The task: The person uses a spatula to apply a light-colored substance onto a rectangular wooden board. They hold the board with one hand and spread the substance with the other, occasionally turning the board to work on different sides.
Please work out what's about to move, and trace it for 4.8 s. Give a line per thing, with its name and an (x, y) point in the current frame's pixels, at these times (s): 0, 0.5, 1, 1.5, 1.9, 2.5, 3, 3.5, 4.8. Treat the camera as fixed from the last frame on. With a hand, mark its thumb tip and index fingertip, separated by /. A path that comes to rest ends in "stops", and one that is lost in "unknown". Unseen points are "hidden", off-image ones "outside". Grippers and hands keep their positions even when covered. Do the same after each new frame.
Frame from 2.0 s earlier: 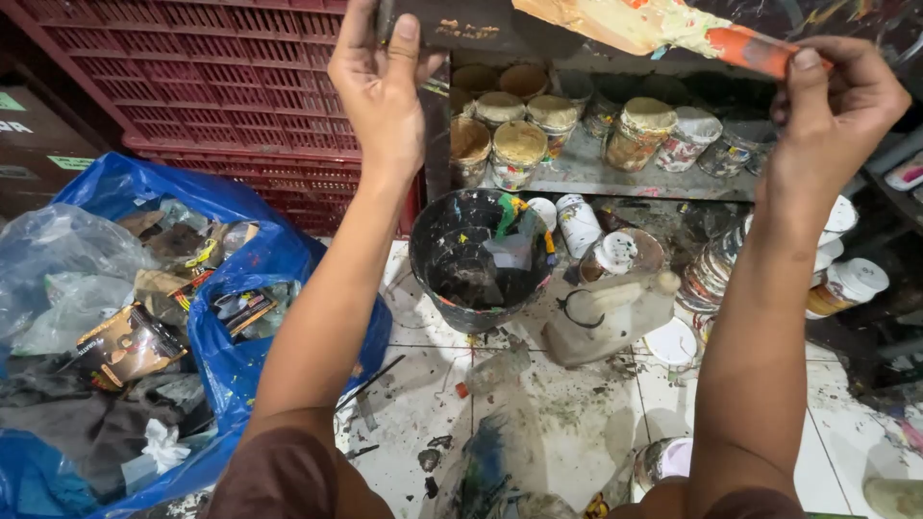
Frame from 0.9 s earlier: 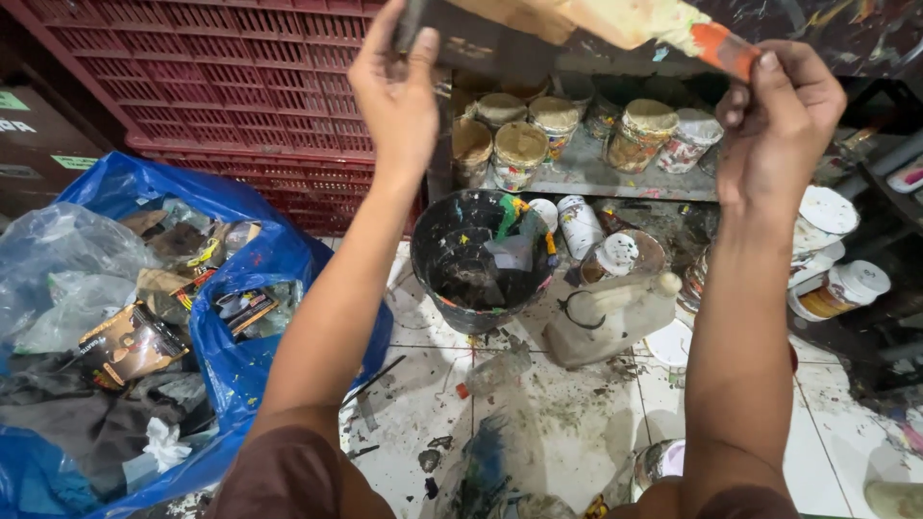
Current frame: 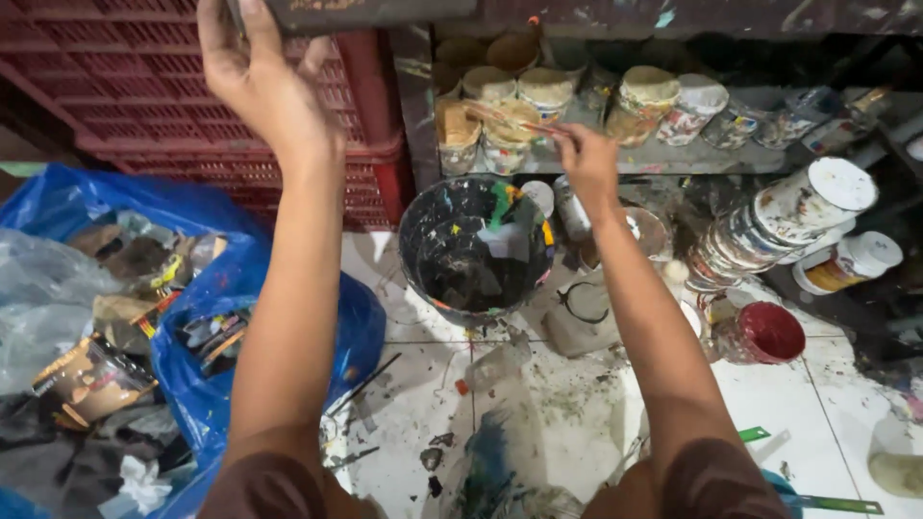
rectangular wooden board (squeegee) with a dark grip: (368, 13) outside outside outside outside outside outside outside hidden
paint-covered spatula with an orange handle: (516, 123) (495, 154) (519, 137) outside outside outside outside (708, 5) (484, 134)
left hand: (255, 2)/outside (301, 29)/(282, 68) outside outside outside outside outside outside unknown
right hand: (558, 136)/(555, 130) (547, 181)/(527, 172) (585, 171)/(559, 148) outside outside outside outside (915, 31)/(917, 25) (511, 154)/(502, 144)

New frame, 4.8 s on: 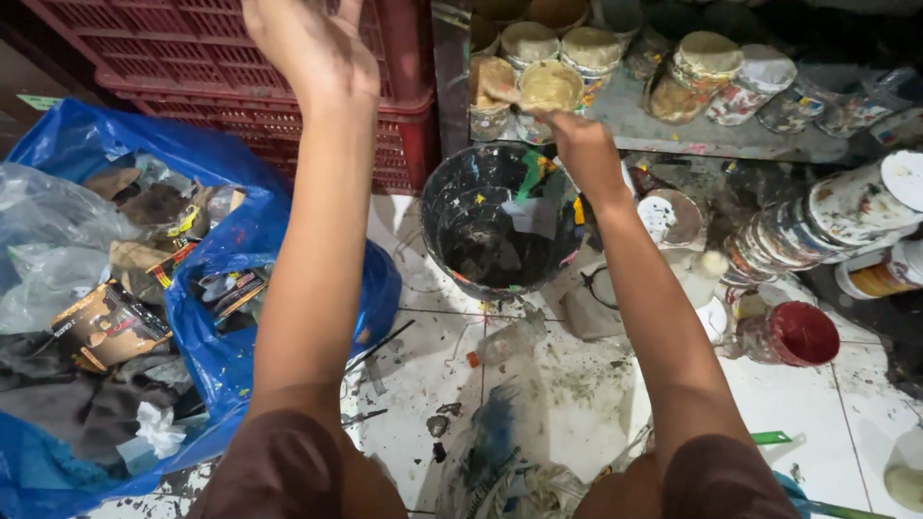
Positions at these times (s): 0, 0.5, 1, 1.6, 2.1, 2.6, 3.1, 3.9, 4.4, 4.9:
paint-covered spatula with an orange handle: (516, 101) (517, 120) (571, 101) outside outside outside outside outside outside outside
right hand: (545, 125)/(536, 113) (587, 154)/(546, 135) (630, 118)/(613, 109) outside outside outside outside outside outside outside

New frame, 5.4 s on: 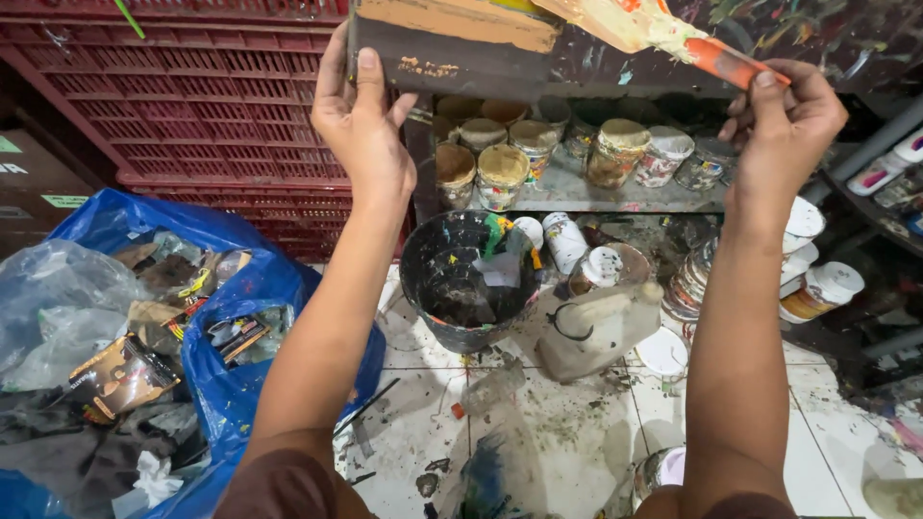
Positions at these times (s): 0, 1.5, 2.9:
rectangular wooden board (squeegee) with a dark grip: (454, 43) (405, 58) hidden
paint-covered spatula with an orange handle: (663, 35) (677, 53) (703, 47)
left hand: (369, 55)/(347, 28) (302, 49)/(279, 32) (135, 47)/outside
right hand: (765, 72)/(763, 71) (733, 74)/(728, 73) (738, 77)/(742, 74)

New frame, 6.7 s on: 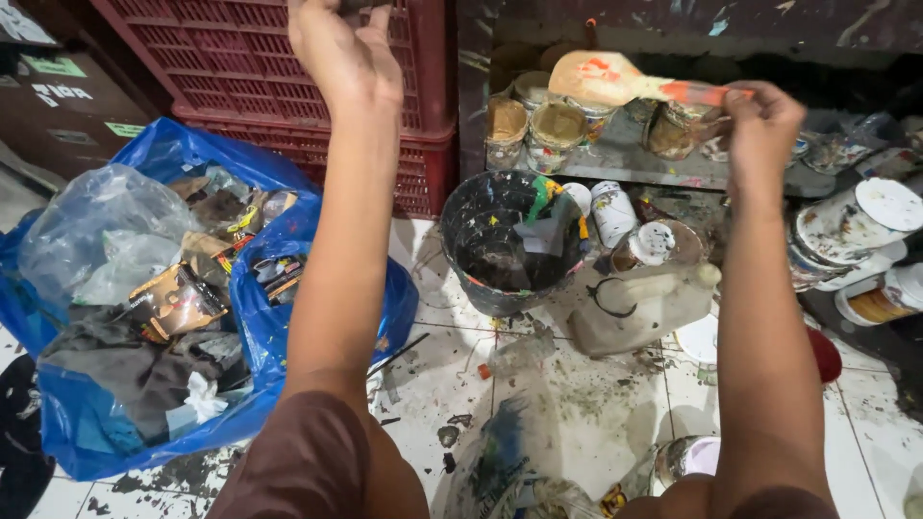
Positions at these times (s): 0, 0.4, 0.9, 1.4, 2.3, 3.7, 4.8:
rectangular wooden board (squeegee) with a dark grip: hidden (461, 2) (485, 4) (490, 2) outside outside outside
paint-covered spatula with an orange handle: (646, 88) (806, 10) (810, 5) outside outside outside (737, 17)
left hand: outside outside outside outside outside outside (385, 3)/outside
right hand: (730, 94)/(721, 91) (872, 37)/(869, 41) (876, 26)/(870, 30) (872, 23)/(863, 26) (856, 40)/(859, 44) (887, 30)/(889, 28) (881, 38)/(870, 45)

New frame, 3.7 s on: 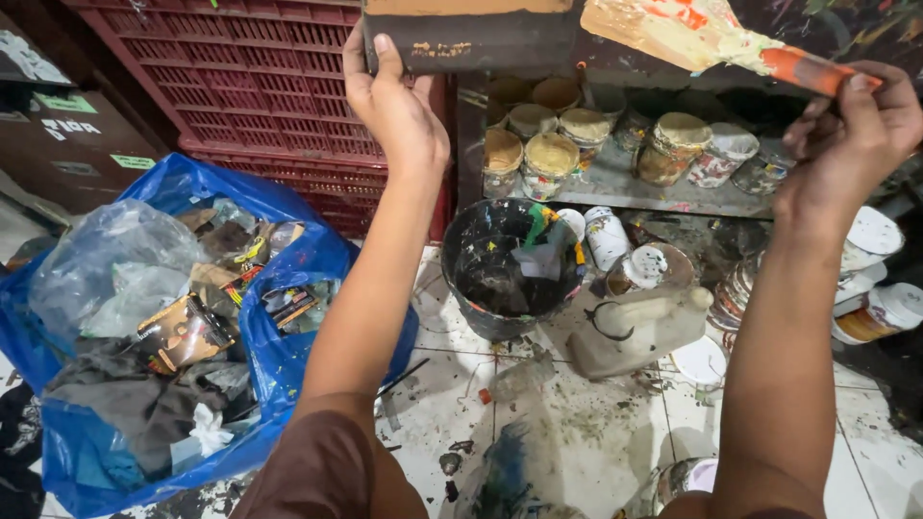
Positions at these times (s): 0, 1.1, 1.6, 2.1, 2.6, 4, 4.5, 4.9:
rectangular wooden board (squeegee) with a dark grip: (469, 32) (486, 23) (517, 40) (508, 41) (501, 40) (518, 59) (506, 49) (517, 51)
paint-covered spatula with an orange handle: (725, 46) (716, 69) (682, 79) (741, 44) (733, 51) (691, 48) (746, 39) (726, 43)
left hand: (379, 42)/(366, 23) (395, 56)/(379, 34) (444, 56)/(429, 35) (427, 49)/(412, 25) (413, 47)/(396, 21) (428, 50)/(415, 27) (417, 51)/(401, 29) (434, 55)/(417, 31)
right hand: (850, 82)/(851, 81) (845, 90)/(835, 96) (806, 97)/(792, 102) (882, 80)/(876, 89) (865, 84)/(853, 90) (816, 82)/(807, 86) (882, 75)/(868, 82) (857, 77)/(841, 84)

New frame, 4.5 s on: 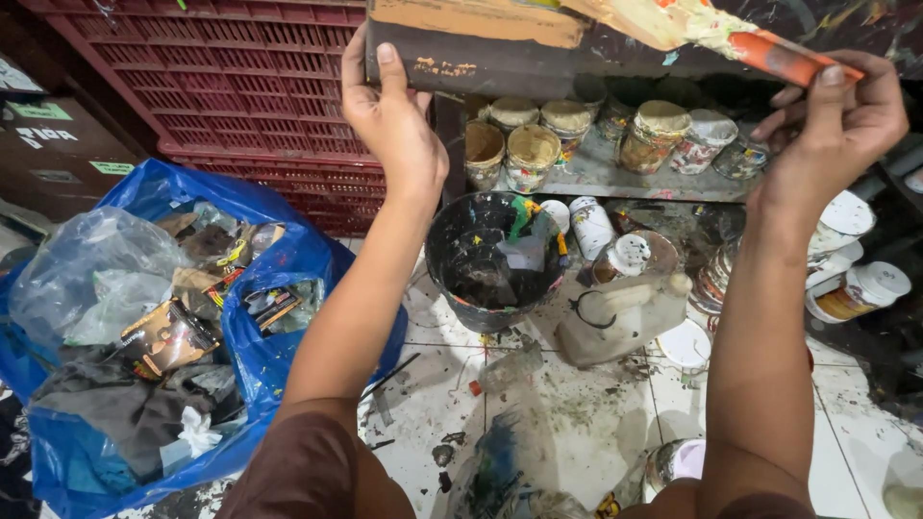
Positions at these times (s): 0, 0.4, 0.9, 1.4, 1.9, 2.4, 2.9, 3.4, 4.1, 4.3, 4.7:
rectangular wooden board (squeegee) with a dark grip: (473, 46) (482, 48) (513, 68) (404, 78) (399, 64) (460, 18) hidden hidden hidden hidden hidden
paint-covered spatula with an orange handle: (707, 29) (687, 34) (644, 41) (604, 124) (498, 150) hidden hidden hidden hidden hidden hidden
left hand: (384, 50)/(368, 29) (399, 54)/(383, 30) (444, 70)/(431, 49) (329, 66)/(308, 50) (324, 77)/(307, 70) (350, 39)/(346, 37) unknown
right hand: (835, 62)/(823, 68) (811, 64)/(797, 71) (755, 72)/(742, 73) (690, 112)/(684, 108) (520, 128)/(524, 125) (503, 140)/(499, 127) unknown

